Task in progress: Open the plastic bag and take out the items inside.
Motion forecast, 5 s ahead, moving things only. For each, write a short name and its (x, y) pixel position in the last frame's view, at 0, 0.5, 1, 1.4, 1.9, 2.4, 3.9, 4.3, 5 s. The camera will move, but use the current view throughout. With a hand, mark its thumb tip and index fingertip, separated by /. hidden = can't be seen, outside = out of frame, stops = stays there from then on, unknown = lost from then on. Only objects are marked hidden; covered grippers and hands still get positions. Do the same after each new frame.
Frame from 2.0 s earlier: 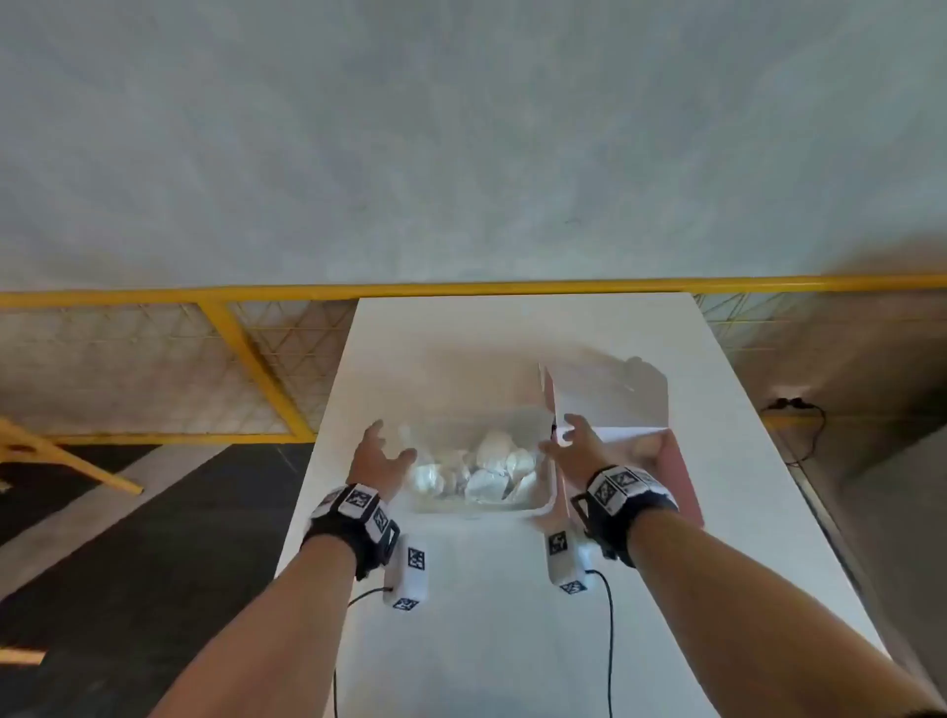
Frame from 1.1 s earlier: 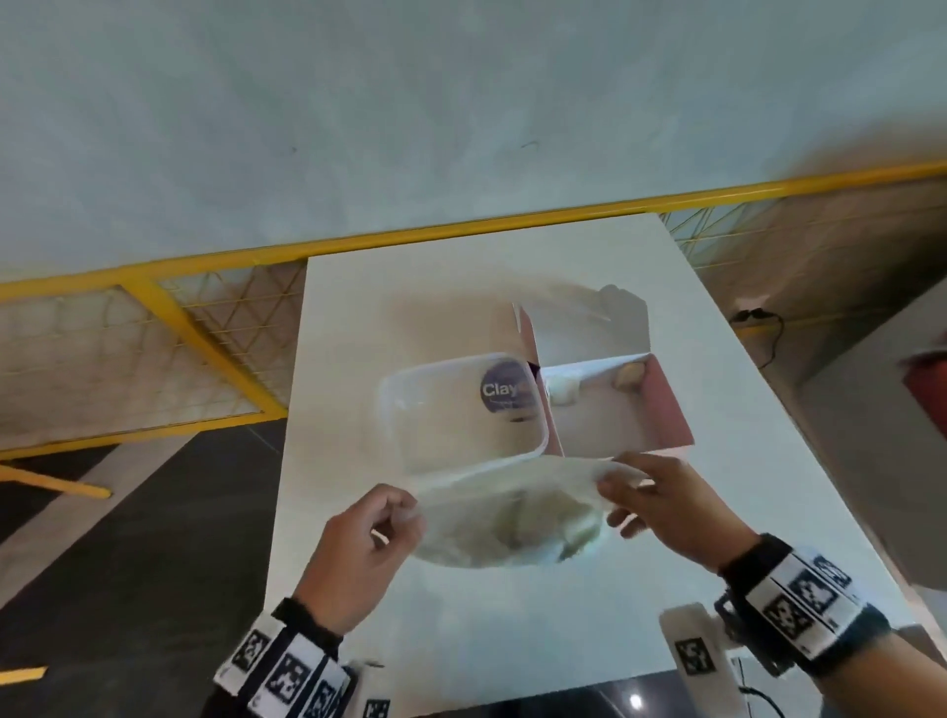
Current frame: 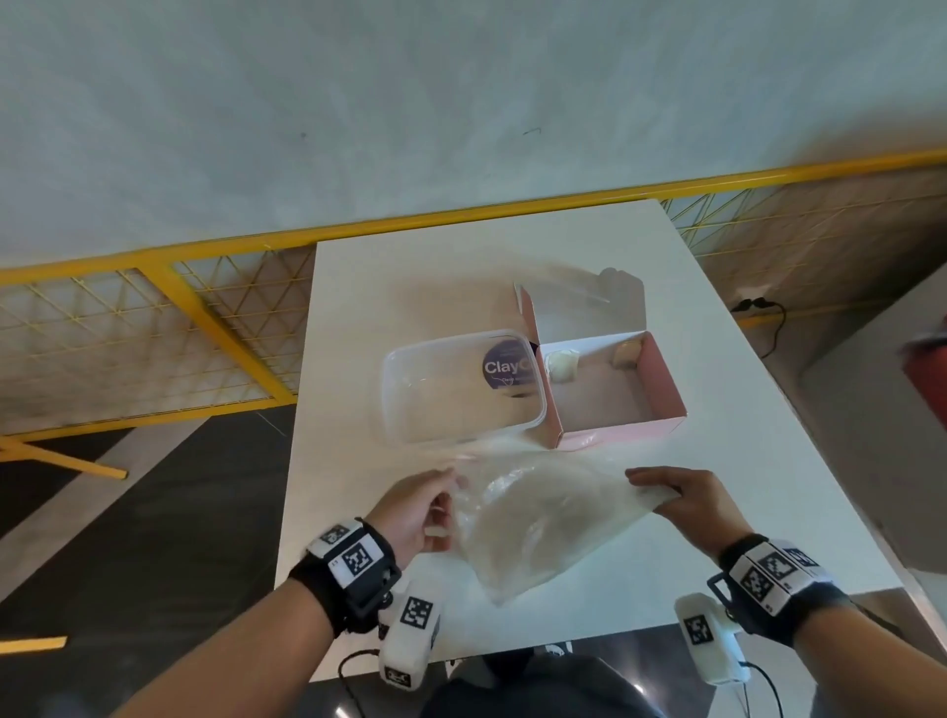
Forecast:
clear plastic zip bag: (542, 521) (539, 493) (528, 455) (515, 467) (518, 468) (525, 475) (521, 434) (534, 443) (531, 454)
left hand: (460, 475)/(472, 487) (462, 447)/(464, 452) (485, 383)/(496, 372) (467, 380)/(475, 393) (472, 393)/(477, 410) (463, 390)/(459, 402) (444, 417)/(434, 353) (484, 447)/(468, 388) (449, 422)/(454, 431)
right hand: (644, 507)/(628, 487) (651, 533)/(615, 500) (492, 371)/(492, 377) (482, 383)/(485, 390) (495, 369)/(495, 374) (525, 388)/(498, 400) (567, 420)/(576, 364) (582, 393)/(597, 371) (603, 414)/(589, 443)

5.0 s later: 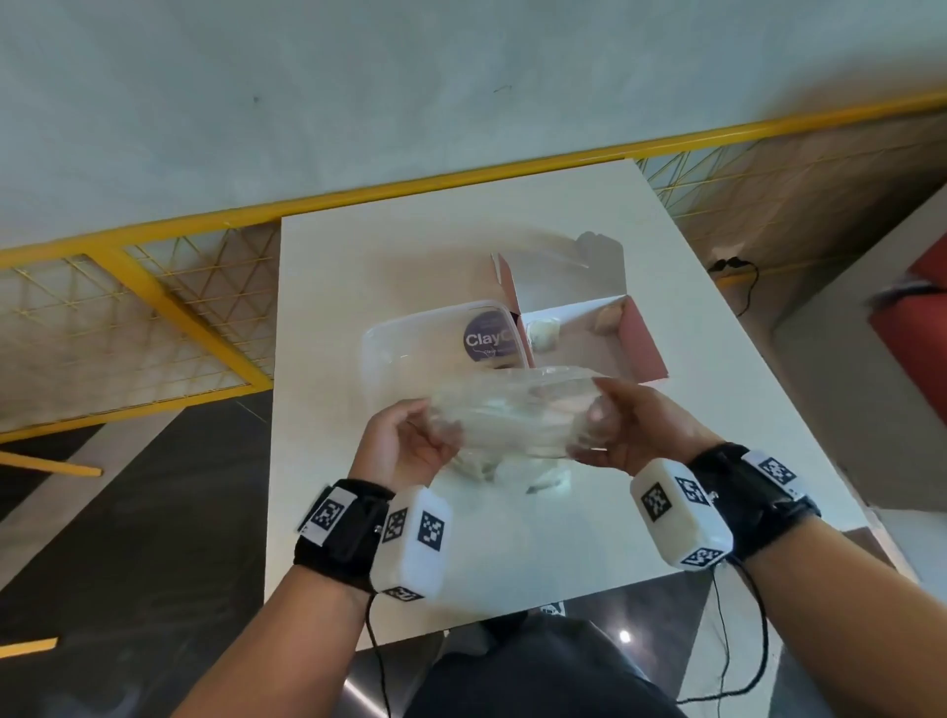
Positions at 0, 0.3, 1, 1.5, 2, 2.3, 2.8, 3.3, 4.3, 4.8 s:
clear plastic zip bag: (518, 425) (529, 441) (508, 445) (520, 465) (517, 478) (519, 480) (515, 488) (530, 490) (524, 484) (521, 472)
left hand: (432, 398)/(437, 407) (476, 445)/(474, 452) (486, 455)/(450, 429) (469, 421)/(468, 448) (474, 455)/(463, 475) (476, 441)/(475, 479) (455, 454)/(463, 470) (467, 495)/(462, 489) (473, 506)/(488, 458) (469, 507)/(478, 451)
right hand: (588, 380)/(575, 410) (577, 406)/(551, 413) (569, 411)/(553, 433) (580, 415)/(588, 454) (555, 487)/(557, 434) (567, 449)/(560, 456) (569, 444)/(551, 459) (582, 448)/(567, 463) (568, 476)/(561, 457) (581, 488)/(569, 445)

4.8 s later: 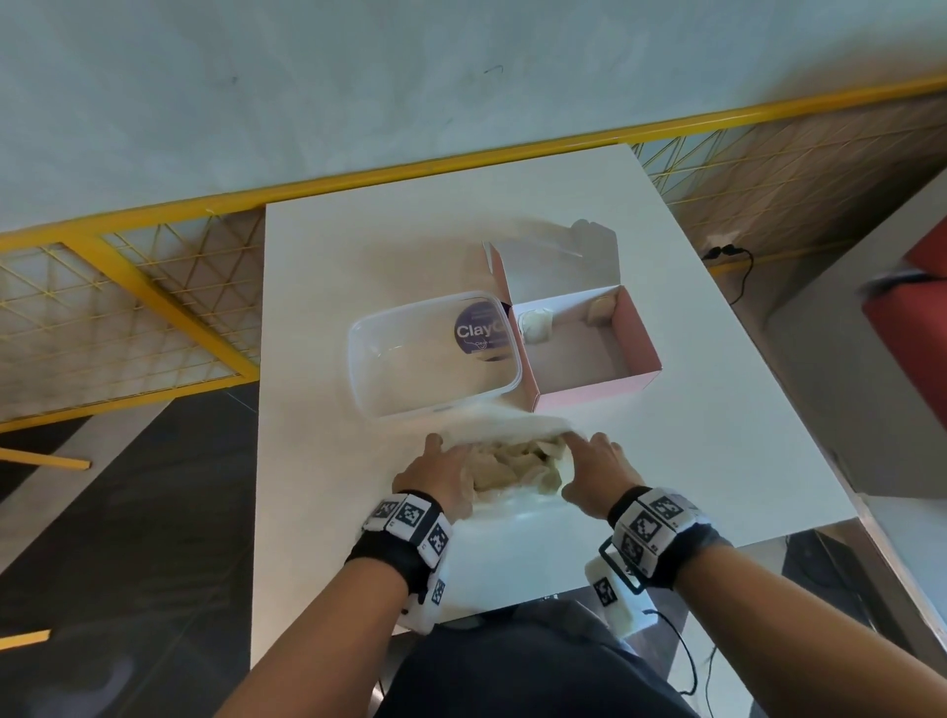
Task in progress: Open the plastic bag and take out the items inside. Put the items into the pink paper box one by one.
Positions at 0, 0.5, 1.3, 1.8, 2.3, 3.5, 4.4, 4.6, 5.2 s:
clear plastic zip bag: (512, 468) (501, 472) (486, 463) (474, 475) (498, 482) (546, 474) stops
large bunch of beige tea bags: (512, 466) (512, 466) (512, 466) (465, 466) (495, 458) (574, 404) (594, 389) (584, 377) (537, 422)
single white tea bag: hidden hidden hidden hidden hidden (486, 438) (402, 452) (418, 423) hidden
left hand: (459, 503)/(469, 446) (455, 507)/(460, 441) (467, 494)/(471, 422) (467, 501)/(465, 424) (456, 480)/(457, 428) (493, 455)/(480, 458) (400, 465)/(409, 462) (406, 439)/(409, 427) (498, 395)/(523, 389)
right hand: (573, 483)/(561, 440) (561, 466)/(544, 456) (517, 477)/(507, 430) (515, 470)/(498, 457) (536, 442)/(531, 438) (551, 373)/(547, 363) (564, 357)/(557, 344) (558, 347)/(557, 338) (519, 400)/(505, 392)

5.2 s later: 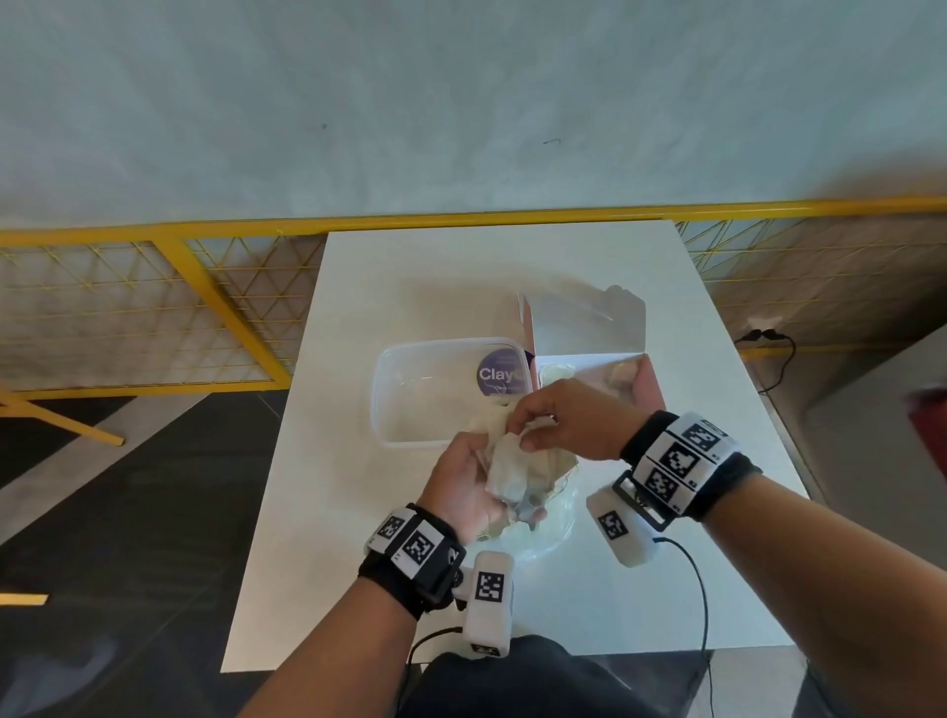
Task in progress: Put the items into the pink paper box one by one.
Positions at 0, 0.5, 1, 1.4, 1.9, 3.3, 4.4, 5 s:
large bunch of beige tea bags: (521, 466) (507, 454) (513, 453) (500, 443) (501, 432) (504, 435) (498, 445) (507, 449)
left hand: (503, 439)/(529, 437) (527, 458)/(519, 439) (519, 456)/(532, 433) (508, 455)/(515, 430) (511, 441)/(516, 421) (520, 434)/(523, 413) (513, 451)/(511, 447) (525, 457)/(529, 441)
right hand: (522, 448)/(510, 437) (541, 403)/(542, 393) (527, 427)/(529, 422) (560, 407)/(560, 412) (573, 421)/(582, 417) (543, 420)/(546, 403) (549, 444)/(548, 441) (543, 435)/(533, 422)

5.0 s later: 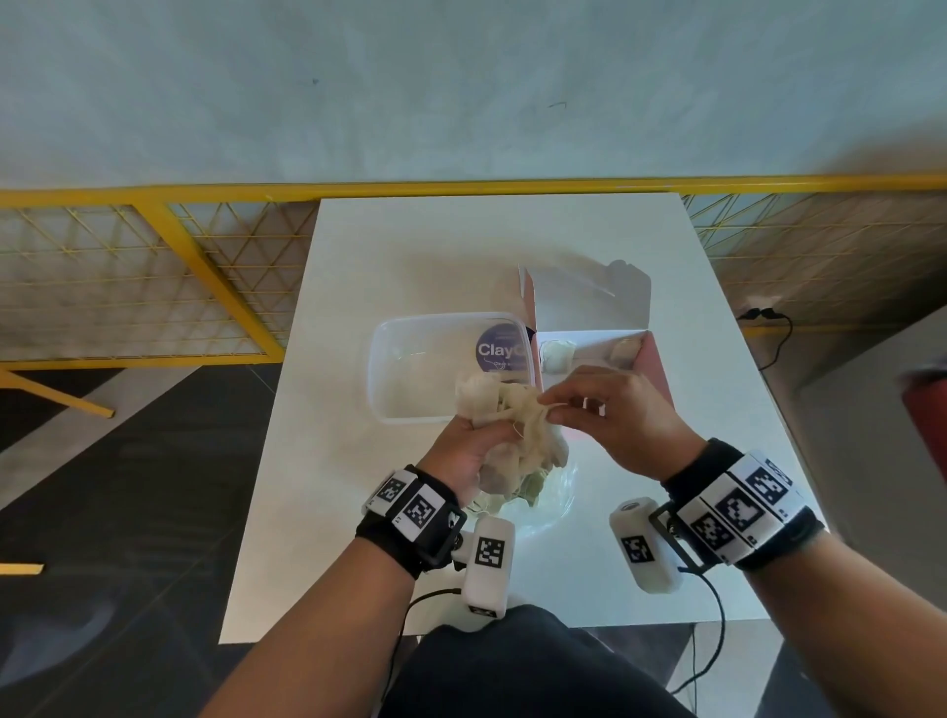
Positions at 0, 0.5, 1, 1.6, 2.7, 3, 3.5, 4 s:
large bunch of beige tea bags: (511, 426) (496, 423) (496, 410) (494, 408) (511, 412) stops
small bunch of beige tea bags: hidden (579, 393) (564, 434) (541, 428) (560, 418) (552, 416) (549, 430) (550, 425)
left hand: (528, 435)/(533, 419) (516, 420)/(512, 402) (508, 405)/(509, 390) (497, 382)/(492, 367) (534, 410)/(536, 398) (533, 428)/(523, 399) (539, 424)/(533, 399) (542, 433)/(540, 408)
right hand: (548, 413)/(537, 399) (606, 379)/(605, 374) (568, 415)/(568, 412) (543, 407)/(533, 385) (544, 394)/(541, 393) (555, 391)/(551, 391) (545, 410)/(543, 398) (542, 402)/(538, 389)

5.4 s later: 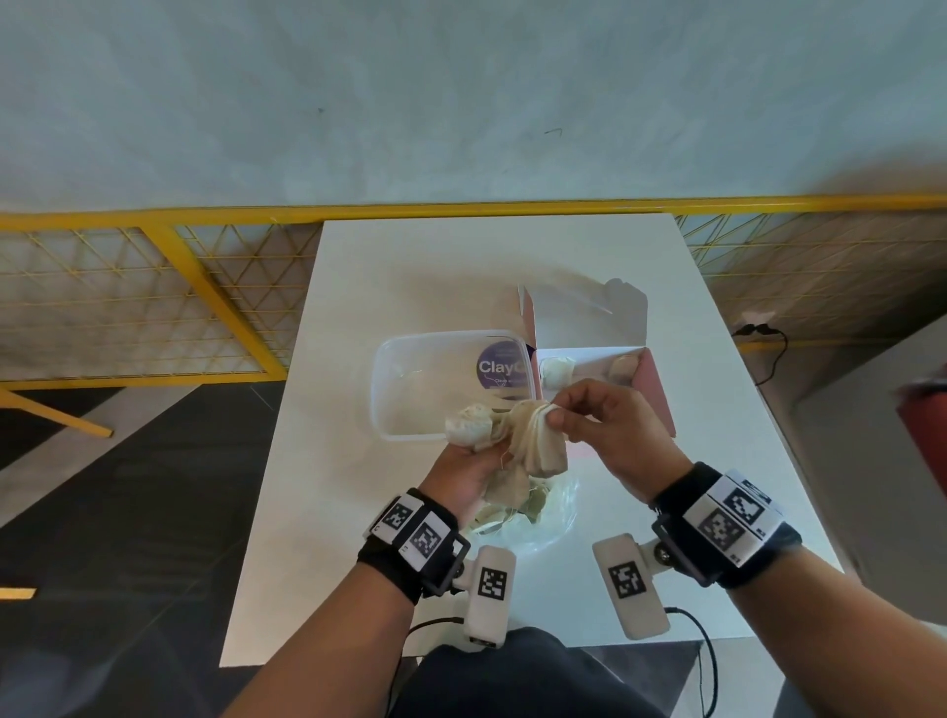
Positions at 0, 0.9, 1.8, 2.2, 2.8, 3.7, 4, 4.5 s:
large bunch of beige tea bags: (505, 441) (482, 424) (521, 387) (551, 404) (558, 415) (558, 413) (558, 412) (521, 397)
small bunch of beige tea bags: (542, 440) (574, 394) (612, 370) (625, 381) (622, 379) (626, 369) (627, 371) (631, 359)
left hand: (524, 440)/(531, 420) (506, 420)/(505, 412) (544, 384)/(536, 394) (550, 413)/(548, 424) (552, 422)/(546, 421) (553, 421)/(548, 416) (553, 421)/(547, 417) (543, 389)/(540, 393)
right hand: (546, 418)/(554, 417) (593, 378)/(590, 375) (625, 366)/(626, 365) (629, 379)/(624, 381) (630, 371)/(634, 371) (591, 400)/(587, 391) (600, 402)/(594, 392) (598, 397)/(594, 396)

